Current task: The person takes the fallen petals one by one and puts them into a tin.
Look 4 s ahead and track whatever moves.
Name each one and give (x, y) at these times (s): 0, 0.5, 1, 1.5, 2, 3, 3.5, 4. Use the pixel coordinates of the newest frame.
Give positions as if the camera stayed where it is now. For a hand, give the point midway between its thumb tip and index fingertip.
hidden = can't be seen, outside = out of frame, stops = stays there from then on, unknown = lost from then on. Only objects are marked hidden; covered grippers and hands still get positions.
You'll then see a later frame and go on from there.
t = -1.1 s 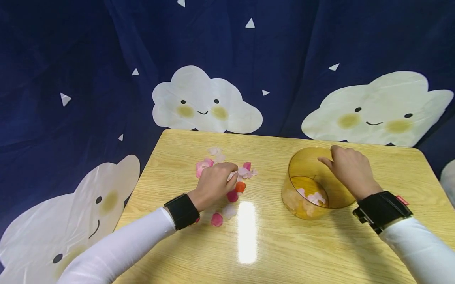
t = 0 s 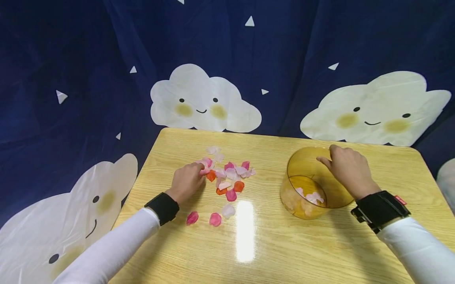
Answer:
pink petal: (204, 170) (204, 169) (204, 171) (202, 169) (201, 167) (213, 160) (228, 160) (246, 161)
left hand: (206, 173) (203, 176) (201, 175) (198, 170) (198, 163) (215, 158) (226, 159) (243, 160)

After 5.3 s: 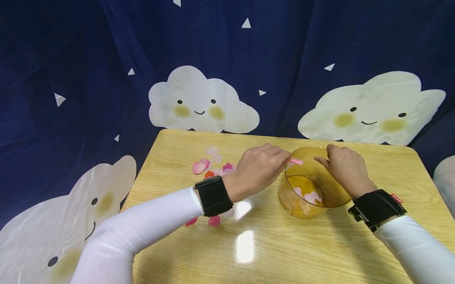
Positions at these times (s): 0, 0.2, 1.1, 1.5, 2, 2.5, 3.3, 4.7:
pink petal: (296, 162) (302, 165) (311, 190) (308, 195) hidden hidden hidden hidden
left hand: (290, 160) (294, 161) (301, 183) (300, 184) (297, 175) (273, 161) (236, 154) (200, 163)

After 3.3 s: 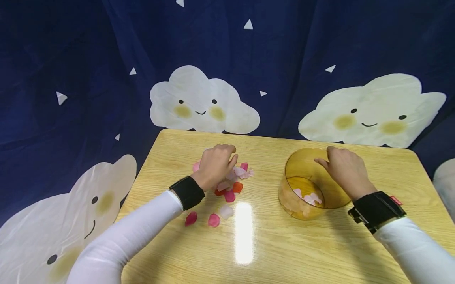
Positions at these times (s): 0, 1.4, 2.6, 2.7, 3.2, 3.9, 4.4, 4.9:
pale pink petal: (196, 167) (196, 167) (200, 166) (200, 166) (198, 166) (198, 160) (206, 154) (212, 150)
left hand: (236, 154) (201, 163) (199, 169) (199, 169) (196, 166) (197, 158) (205, 153) (212, 148)

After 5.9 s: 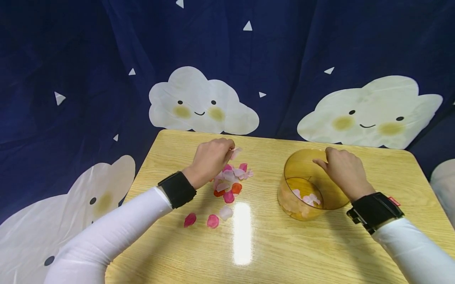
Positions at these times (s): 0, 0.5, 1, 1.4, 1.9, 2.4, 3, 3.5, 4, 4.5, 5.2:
pale pink petal: (235, 152) (248, 157) (265, 162) (280, 169) (293, 173) (303, 186) (306, 195) (309, 200) hidden hidden hidden
left hand: (234, 151) (246, 156) (263, 160) (278, 165) (293, 171) (298, 179) (299, 187) (301, 187) (289, 169) (262, 161) (217, 157)

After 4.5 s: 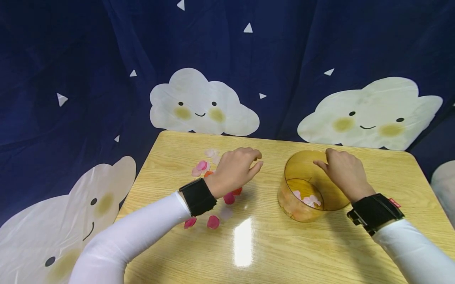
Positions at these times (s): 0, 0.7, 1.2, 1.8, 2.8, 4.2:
light pink petal: (196, 171) hidden hidden hidden (204, 167) (228, 159)
left hand: (262, 161) (217, 158) (201, 162) (202, 170) (203, 168) (228, 163)

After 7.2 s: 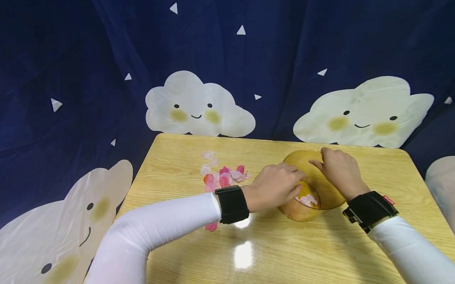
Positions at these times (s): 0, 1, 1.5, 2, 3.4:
left hand: (299, 183) (225, 186) (221, 191) (222, 188) (240, 169)

